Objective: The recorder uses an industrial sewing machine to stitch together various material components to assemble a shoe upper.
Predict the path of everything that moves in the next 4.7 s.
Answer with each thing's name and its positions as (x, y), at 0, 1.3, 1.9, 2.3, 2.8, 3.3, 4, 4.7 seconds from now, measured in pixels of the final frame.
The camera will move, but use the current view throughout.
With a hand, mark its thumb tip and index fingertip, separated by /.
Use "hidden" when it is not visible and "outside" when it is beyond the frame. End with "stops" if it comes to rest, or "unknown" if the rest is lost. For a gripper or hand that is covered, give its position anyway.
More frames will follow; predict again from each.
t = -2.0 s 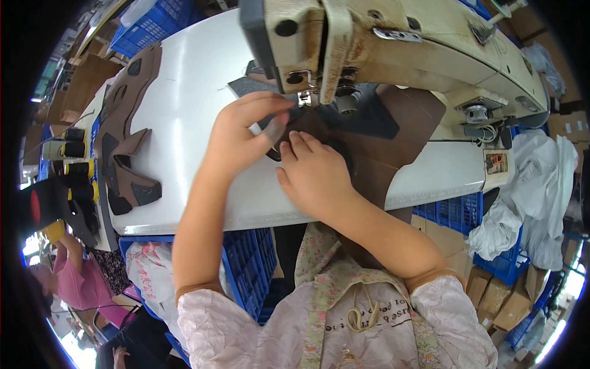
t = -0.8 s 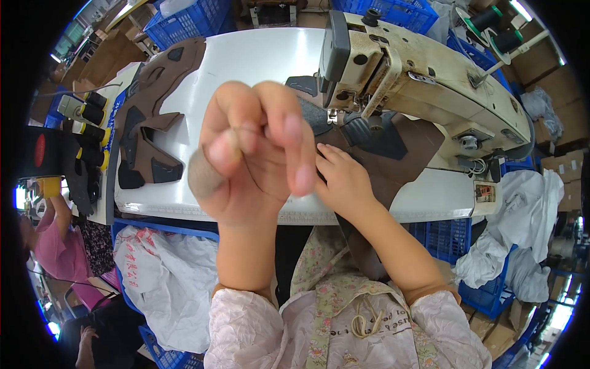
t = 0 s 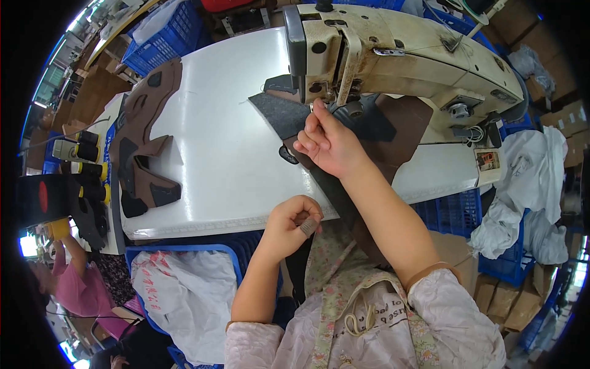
brown and black shoe upper: (373, 155) (373, 155) (373, 155) (373, 155) (373, 155) (373, 155) (373, 155) (369, 166)
orange thread snips: (488, 161) (488, 161) (482, 160) (483, 178) (408, 224) (473, 172) (480, 166) (486, 161)
black sewing thread: (313, 164) hidden hidden hidden (376, 222) hidden hidden (295, 137)
left hand: (319, 217)/(316, 218) (351, 212)/(347, 215) (328, 205)/(331, 212) (352, 203)/(358, 209) (372, 216)/(373, 216) (365, 216)/(365, 216) (317, 207)/(321, 204) (290, 136)/(271, 102)
right hand: (323, 99)/(314, 129) (295, 118)/(299, 142) (484, 165)/(482, 159) (483, 167)/(483, 158) (398, 240)/(391, 221) (467, 178)/(471, 166) (484, 163)/(480, 147) (358, 161)/(353, 155)

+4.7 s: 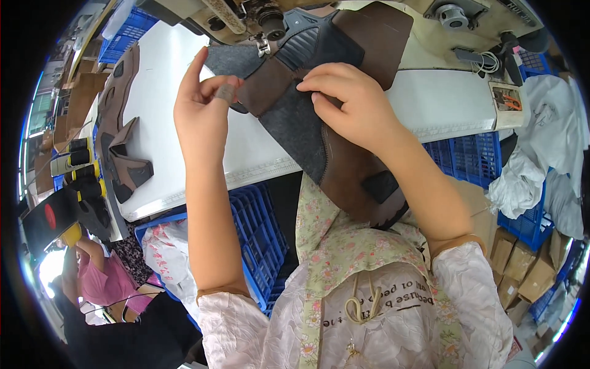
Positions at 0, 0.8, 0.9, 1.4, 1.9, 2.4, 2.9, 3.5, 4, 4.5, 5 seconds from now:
black sewing thread: (240, 85) (255, 60) (255, 60) (255, 60) (255, 56) (260, 50) hidden hidden (290, 89) (252, 77) (262, 99)
left hand: (231, 84)/(206, 55) (245, 61)/(205, 45) (244, 58)/(207, 42) (246, 60)/(205, 47) (245, 54)/(215, 41) (253, 46)/(226, 39) (255, 44)/(228, 30) (243, 51)/(219, 38) (287, 105)/(290, 89) (238, 89)/(241, 90) (253, 96)/(253, 90)
right hand: (319, 97)/(310, 91) (315, 109)/(309, 104) (316, 109)/(309, 103) (316, 109)/(309, 103) (315, 110)/(308, 103) (276, 52)/(273, 43) (257, 27)/(253, 28) (253, 44)/(260, 38) (304, 98)/(305, 95) (296, 87)/(295, 78) (272, 103)/(273, 98)

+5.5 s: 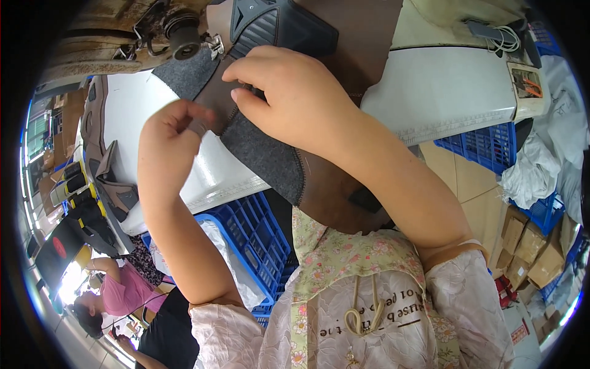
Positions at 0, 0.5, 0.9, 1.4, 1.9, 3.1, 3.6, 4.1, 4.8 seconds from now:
black sewing thread: (218, 81) (217, 57) hidden hidden hidden hidden (228, 50) (253, 85) (248, 71)
left hand: (209, 119)/(208, 121) (211, 60)/(208, 60) (211, 59)/(210, 62) (211, 59)/(213, 62) (209, 59)/(212, 62) (213, 48)/(209, 51) (205, 85)/(199, 73) (246, 92)/(246, 68) (210, 63)/(207, 60)
right hand: (242, 91)/(236, 76) (246, 95)/(247, 90) (244, 98)/(245, 93) (246, 99)/(249, 95) (248, 97)/(251, 96) (224, 27)/(221, 29) (246, 54)/(240, 45) (281, 87)/(282, 81) (281, 72)/(281, 65)

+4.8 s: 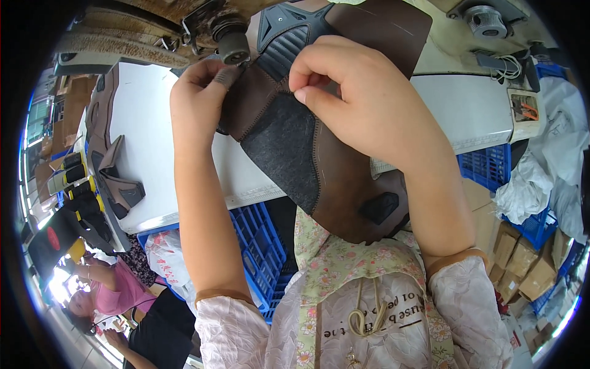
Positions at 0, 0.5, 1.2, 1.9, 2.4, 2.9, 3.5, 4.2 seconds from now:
brown and black shoe upper: (336, 109) (336, 109) (334, 114) (332, 118) (336, 121) (334, 118) (335, 113) (335, 112)
black sewing thread: (277, 85) (288, 103) hidden hidden hidden hidden hidden hidden
left hand: (231, 70)/(226, 66) (227, 70)/(217, 61) (274, 99)/(274, 84) (268, 94)/(268, 83) (254, 88)/(252, 78) (239, 54)/(230, 51) (234, 56)/(228, 52) (234, 65)/(228, 62)
right hand: (307, 89)/(309, 83) (326, 122)/(325, 115) (286, 78)/(273, 67) (264, 63)/(264, 59) (270, 68)/(273, 65) (266, 62)/(261, 57) stops

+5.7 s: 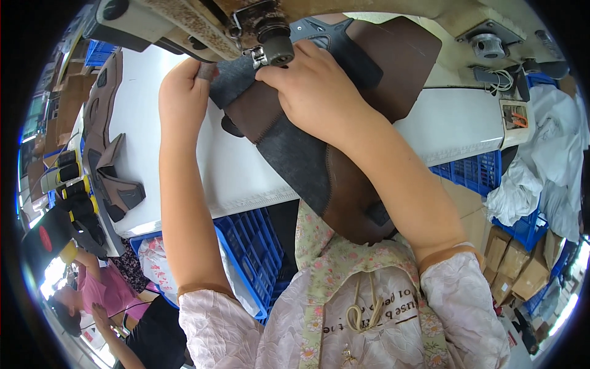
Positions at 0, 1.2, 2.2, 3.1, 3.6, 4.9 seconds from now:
brown and black shoe upper: (345, 125) (344, 117) (352, 129) (357, 125) (357, 122) (348, 112)
left hand: (212, 62)/(210, 69) (209, 117)/(237, 76) (217, 115)/(251, 82) (212, 114)/(243, 84) (228, 104)/(247, 86) (226, 82)/(245, 64)
right hand: (282, 86)/(273, 84) (287, 93)/(284, 66) (289, 110)/(286, 76) (268, 157)/(272, 130) (262, 149)/(262, 129) (254, 125)/(250, 106)

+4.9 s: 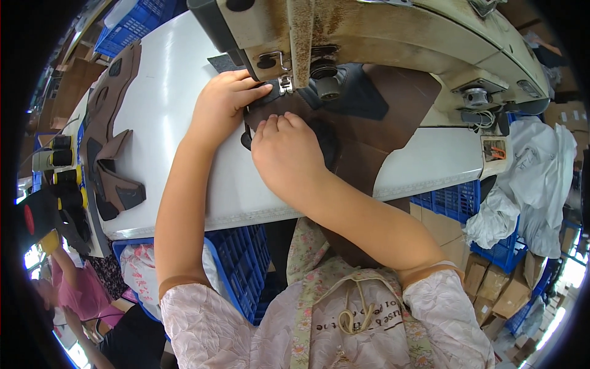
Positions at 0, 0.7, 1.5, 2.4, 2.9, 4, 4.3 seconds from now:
brown and black shoe upper: (353, 143) (352, 145) (357, 148) (361, 103) (348, 92) (338, 90) (340, 88)
left hand: (246, 100)/(267, 87) (242, 107)/(264, 90) (241, 113)/(261, 97) (258, 125)/(270, 97) (273, 136)/(277, 104) (267, 139)/(286, 106) (266, 136)/(287, 104)
right hand: (270, 145)/(267, 127) (268, 149)/(266, 128) (361, 265)/(369, 232) (407, 109)/(418, 89) (377, 121)/(376, 89) (321, 120)/(305, 106) (321, 116)/(305, 104)

